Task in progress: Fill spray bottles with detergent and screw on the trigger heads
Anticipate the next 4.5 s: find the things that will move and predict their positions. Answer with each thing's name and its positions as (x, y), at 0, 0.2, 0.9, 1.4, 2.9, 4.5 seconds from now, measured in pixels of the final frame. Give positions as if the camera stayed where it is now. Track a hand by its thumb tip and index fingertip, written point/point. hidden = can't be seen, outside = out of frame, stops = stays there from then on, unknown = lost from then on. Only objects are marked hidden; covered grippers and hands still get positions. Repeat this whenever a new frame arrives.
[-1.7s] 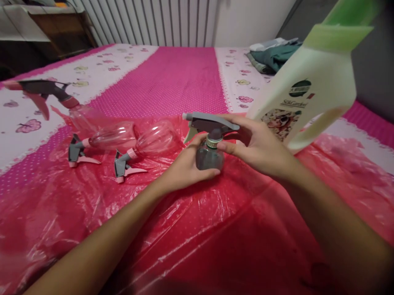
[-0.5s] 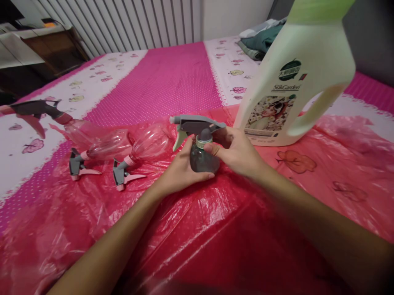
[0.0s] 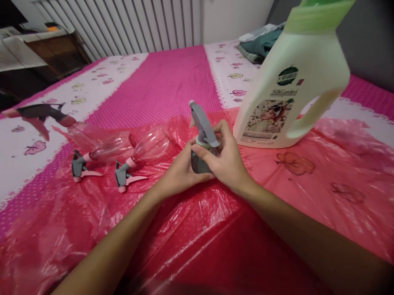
grey spray head with green trigger: (203, 127) (203, 127) (201, 126) (207, 128) (193, 134) (198, 142)
left hand: (218, 176)/(212, 144) (203, 154)/(196, 136) (205, 149)/(200, 145) (209, 153)/(201, 140) (195, 138)/(200, 124) (190, 127)/(210, 133)
right hand: (187, 145)/(209, 140) (185, 144)/(208, 137) (206, 136)/(201, 131) (194, 147)/(194, 139) (195, 149)/(195, 139) (204, 142)/(193, 141)

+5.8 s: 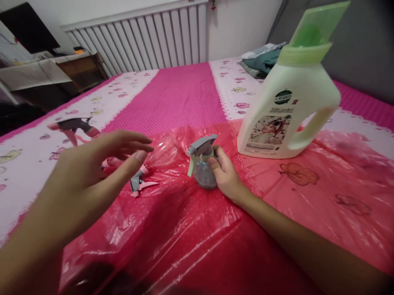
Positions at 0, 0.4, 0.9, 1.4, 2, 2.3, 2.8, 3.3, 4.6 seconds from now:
grey translucent spray bottle: (206, 172) (209, 167) (208, 146) (209, 140) stops
grey spray head with green trigger: (203, 147) (214, 130) (208, 118) (207, 109) stops
round clear pink spray bottle: (165, 152) (165, 152) (165, 152) (165, 152) (202, 199) (214, 188) (219, 197) (210, 193) (217, 195)
grey spray head with pink trigger: (137, 182) (137, 182) (134, 181) (137, 181) (171, 186) (190, 163) (205, 169) (192, 177) (205, 196)
left hand: (147, 158)/(149, 152) (130, 170)/(129, 180) (129, 178)/(127, 178) (141, 178)/(132, 187) (173, 185)/(167, 183) (163, 218)/(150, 173) (237, 191)/(228, 181) (218, 187)/(215, 174) (220, 195)/(209, 182)
right hand: (203, 155)/(201, 154) (216, 139)/(213, 138) (205, 125)/(210, 118) (222, 162)/(230, 143) (190, 227)/(193, 171) (203, 213)/(206, 173) (212, 226)/(204, 173) (198, 208)/(204, 171) (202, 206)/(211, 176)

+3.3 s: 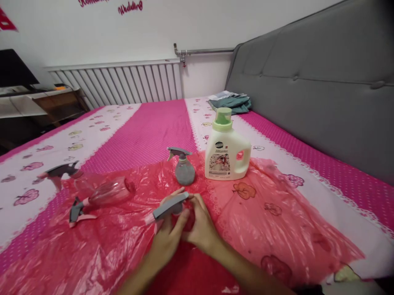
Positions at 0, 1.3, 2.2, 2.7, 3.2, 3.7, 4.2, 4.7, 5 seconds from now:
round clear pink spray bottle: (187, 218) (190, 219) (198, 210) (194, 209) (193, 208) (195, 213) stops
grey spray head with pink trigger: (169, 206) (175, 221) (143, 192) (145, 190) (140, 197) (156, 195) stops
large pale detergent jug: (226, 154) (226, 154) (226, 154) (226, 154) (226, 154) (226, 154) (225, 154) (234, 149) (241, 144)
translucent green detergent cap: (223, 116) (223, 116) (223, 116) (223, 116) (223, 116) (223, 116) (223, 116) (238, 106) (253, 97)
left hand: (186, 213)/(187, 202) (182, 218)/(179, 210) (151, 186)/(148, 190) (154, 191)/(153, 194) (154, 191)/(154, 202) (160, 197)/(157, 211) unknown
right hand: (175, 233)/(180, 200) (178, 230)/(184, 204) (184, 215)/(195, 194) (184, 217)/(192, 193) (182, 217)/(193, 190) (213, 194)/(217, 176) (239, 147)/(242, 143) unknown

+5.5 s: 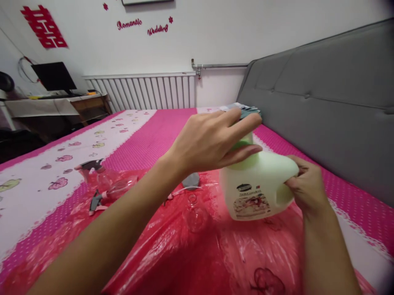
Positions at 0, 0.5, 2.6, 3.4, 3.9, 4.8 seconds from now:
large pale detergent jug: (255, 185) (259, 202) hidden (258, 192) (246, 187) (255, 189)
translucent green detergent cap: (245, 135) (247, 145) (158, 207) (154, 211) (158, 206) (158, 209)
left hand: (259, 142)/(252, 131) (248, 134)/(240, 146) (159, 209)/(156, 197) (153, 215)/(153, 201) (155, 207)/(157, 190) (243, 189)/(234, 169)
right hand: (269, 174)/(274, 163) (265, 178)/(266, 170) unknown

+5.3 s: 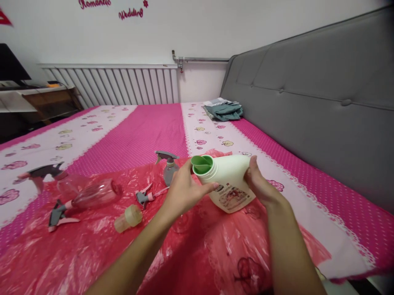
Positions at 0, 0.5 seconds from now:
large pale detergent jug: (229, 182) (234, 174)
left hand: (218, 183)/(209, 166) (218, 187)/(203, 160)

